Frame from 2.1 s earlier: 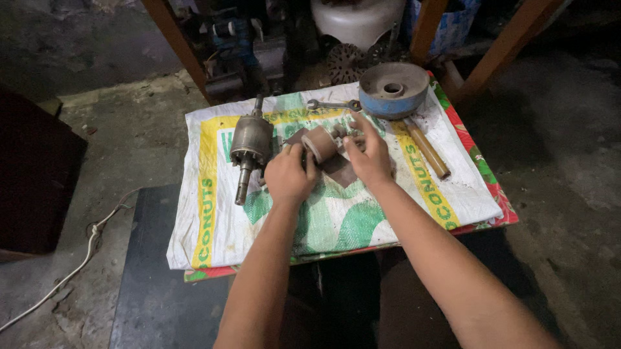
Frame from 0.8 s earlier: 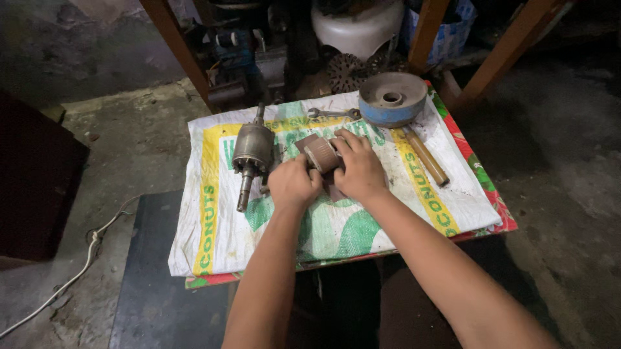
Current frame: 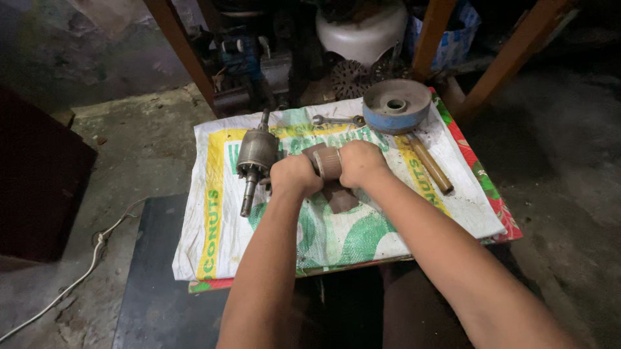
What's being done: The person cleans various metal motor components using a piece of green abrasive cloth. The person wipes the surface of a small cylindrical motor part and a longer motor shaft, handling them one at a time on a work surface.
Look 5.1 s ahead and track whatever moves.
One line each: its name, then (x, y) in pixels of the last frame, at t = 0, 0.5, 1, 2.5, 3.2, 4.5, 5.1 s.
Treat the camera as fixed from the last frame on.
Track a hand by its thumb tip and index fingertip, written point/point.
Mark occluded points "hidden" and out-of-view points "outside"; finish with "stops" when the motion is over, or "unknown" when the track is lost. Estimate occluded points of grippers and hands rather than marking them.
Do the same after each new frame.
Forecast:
left hand: (313, 180)/(305, 174) (314, 195)/(307, 186) (313, 173)/(305, 169) (312, 183)/(305, 176) (309, 193)/(300, 180) (329, 137)/(307, 145) (326, 169)/(322, 157)
right hand: (351, 176)/(350, 167) (353, 182)/(349, 175) (343, 159)/(334, 141) (350, 174)/(343, 144) (342, 181)/(340, 143) (337, 183)/(339, 153) (331, 190)/(333, 151)

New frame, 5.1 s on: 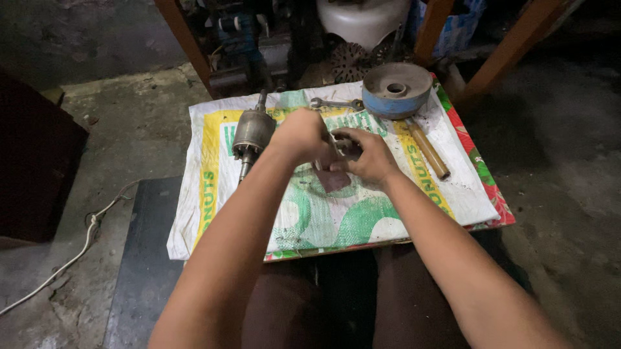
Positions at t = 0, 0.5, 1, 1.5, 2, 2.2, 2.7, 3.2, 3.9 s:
small rusty motor rotor with shaft: (330, 153) (326, 159) (331, 162) (341, 140) (306, 95) (309, 107) (318, 104) (321, 116) (322, 119)
green and brown abrasive cloth strip: (330, 171) (325, 169) (333, 151) (336, 130) (306, 93) (308, 107) (317, 103) (319, 114) (319, 119)
left hand: (325, 149)/(321, 138) (324, 147)/(312, 138) (340, 169)/(332, 164) (354, 159)/(321, 128) (326, 82)/(290, 83) (325, 96)/(295, 93) (331, 97)/(313, 89) (330, 109)/(328, 97) (325, 120)/(331, 98)
right hand: (329, 170)/(333, 132) (337, 176)/(333, 137) (337, 172)/(330, 136) (360, 145)/(350, 124) (320, 152)/(330, 120) (325, 149)/(335, 133) (341, 164)/(340, 138) (340, 166)/(344, 152) (333, 173)/(341, 157)

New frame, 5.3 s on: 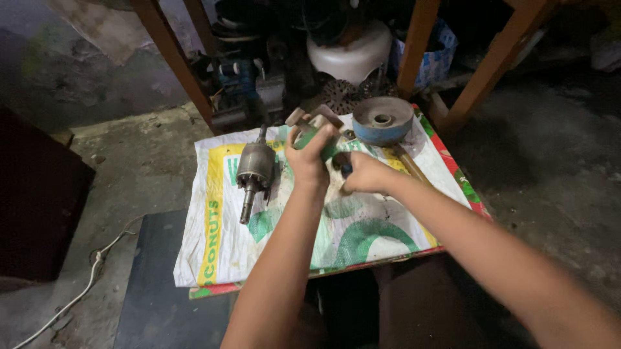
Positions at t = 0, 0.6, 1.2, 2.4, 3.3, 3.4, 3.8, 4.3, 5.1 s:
small rusty motor rotor with shaft: (314, 136) (312, 138) (309, 143) (332, 163) (320, 165) (322, 165) (328, 172) (324, 176) (323, 178)
green and brown abrasive cloth strip: (314, 138) (312, 140) (306, 143) (268, 134) (373, 142) (392, 137) (346, 144) (337, 176) (333, 171)
left hand: (326, 132)/(312, 119) (320, 138)/(320, 127) (312, 144)/(311, 123) (261, 126)/(255, 117) (338, 185)/(298, 176) (328, 182)/(304, 155) (330, 198)/(319, 155) (335, 197)/(309, 164) (334, 189)/(311, 169)
right hand: (340, 192)/(332, 170) (342, 200)/(345, 179) (337, 201)/(343, 180) (333, 197)/(335, 186) (389, 127)/(392, 121) (398, 120)/(401, 109) (341, 153)/(341, 138) (334, 203)/(325, 171) (333, 189)/(324, 169)

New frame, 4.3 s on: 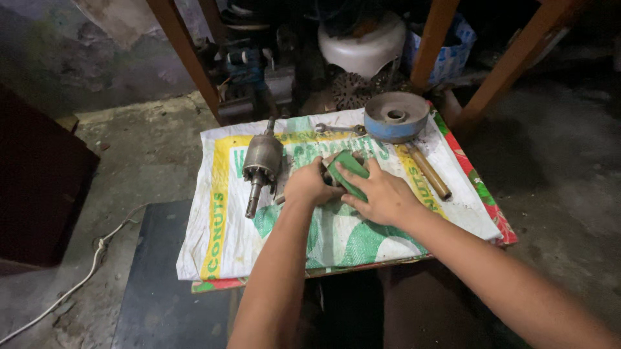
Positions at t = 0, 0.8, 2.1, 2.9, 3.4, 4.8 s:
green and brown abrasive cloth strip: (349, 173) (346, 167) (352, 160) (346, 161) (356, 173) (356, 186)
left hand: (346, 194)/(320, 158) (345, 185)/(322, 164) (351, 189)/(320, 172) (349, 190)/(317, 172) (350, 190)/(317, 171) (346, 184)/(318, 163)
right hand: (345, 200)/(337, 166) (345, 186)/(336, 165) (341, 154)/(355, 147) (331, 162)/(348, 154) (340, 170)/(350, 162) (338, 160)/(342, 156)

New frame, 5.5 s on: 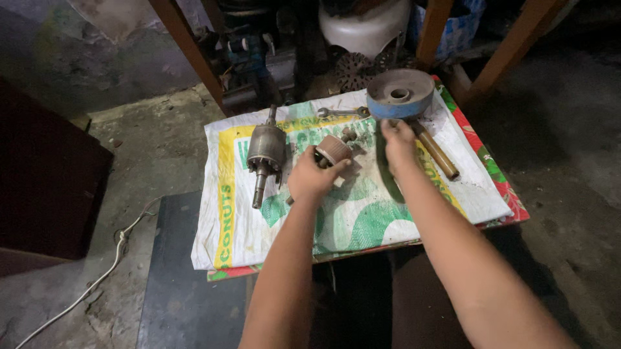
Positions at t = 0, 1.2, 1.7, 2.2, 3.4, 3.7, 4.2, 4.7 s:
green and brown abrasive cloth strip: (386, 163) (373, 181) (362, 183) (357, 178) (389, 172) (374, 176) (404, 178) (423, 180)
right hand: (384, 122)/(381, 122) (355, 144)/(362, 142) (336, 140)/(349, 136) (331, 138)/(340, 136) (377, 137)/(385, 135) (349, 141)/(360, 132) (383, 145)/(380, 136) (354, 147)/(356, 135)

